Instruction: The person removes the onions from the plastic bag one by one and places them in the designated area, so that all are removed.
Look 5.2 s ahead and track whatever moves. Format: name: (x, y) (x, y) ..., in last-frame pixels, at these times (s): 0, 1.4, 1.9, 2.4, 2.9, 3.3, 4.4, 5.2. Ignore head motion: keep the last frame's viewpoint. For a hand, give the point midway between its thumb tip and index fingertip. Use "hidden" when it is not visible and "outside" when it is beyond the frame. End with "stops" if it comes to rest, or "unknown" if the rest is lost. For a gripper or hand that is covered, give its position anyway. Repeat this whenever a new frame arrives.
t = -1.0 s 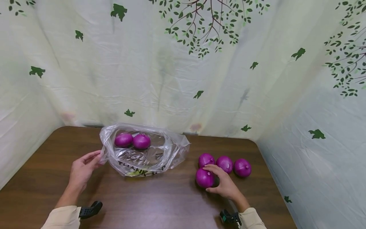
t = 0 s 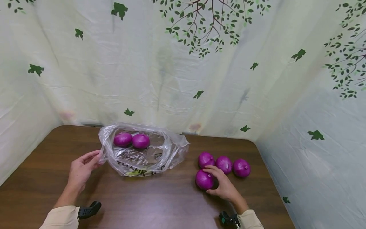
right hand: (199, 181) (182, 166) (167, 158) (156, 149) (148, 144) (143, 141) (136, 140) (136, 141)

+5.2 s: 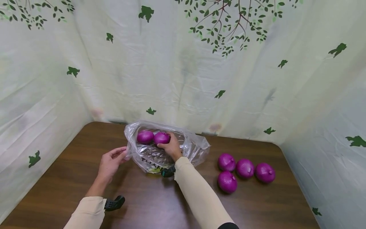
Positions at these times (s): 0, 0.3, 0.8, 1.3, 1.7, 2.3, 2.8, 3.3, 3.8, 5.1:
purple onion: (162, 138) (161, 139) (164, 141) (167, 144) (171, 146) (176, 148) (183, 149) (190, 152) (199, 157) (227, 166)
right hand: (157, 139) (156, 139) (159, 140) (162, 143) (166, 145) (171, 147) (179, 149) (186, 151) (195, 157) (223, 166)

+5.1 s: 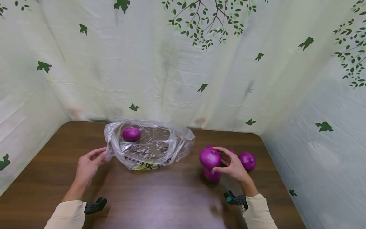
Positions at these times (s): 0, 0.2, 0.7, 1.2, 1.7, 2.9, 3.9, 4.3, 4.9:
purple onion: (210, 158) (215, 159) (223, 161) (229, 165) (230, 169) (230, 175) stops
right hand: (207, 159) (211, 159) (220, 162) (226, 166) (227, 170) (227, 176) (228, 176) (230, 174) (227, 168)

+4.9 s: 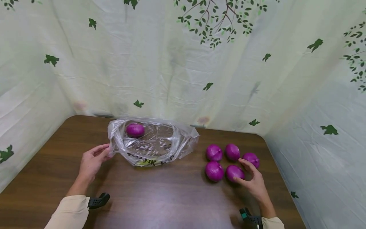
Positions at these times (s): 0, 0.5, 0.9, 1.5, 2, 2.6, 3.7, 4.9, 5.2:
right hand: (230, 168) (222, 161) (210, 153) (190, 143) (177, 142) (163, 139) (142, 133) (131, 131) (129, 130)

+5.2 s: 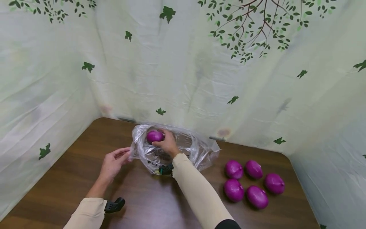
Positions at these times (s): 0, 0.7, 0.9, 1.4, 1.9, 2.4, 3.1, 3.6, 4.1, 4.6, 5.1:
purple onion: (155, 137) (154, 137) (155, 137) (159, 140) (170, 144) (184, 146) (200, 149) (212, 154) (226, 156) (239, 161) (251, 168)
right hand: (150, 136) (149, 137) (150, 137) (153, 140) (164, 144) (178, 146) (195, 150) (208, 154) (221, 156) (235, 162) (246, 168)

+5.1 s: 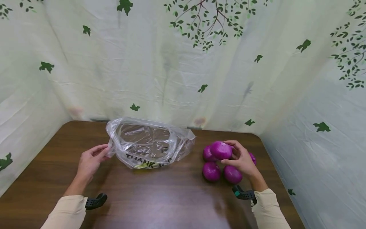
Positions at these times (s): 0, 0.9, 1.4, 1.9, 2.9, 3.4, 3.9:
purple onion: (221, 150) (239, 157) (244, 159) (249, 164) (252, 171) (251, 173) (250, 175)
right hand: (217, 151) (235, 157) (240, 160) (245, 165) (247, 171) (246, 172) (246, 174)

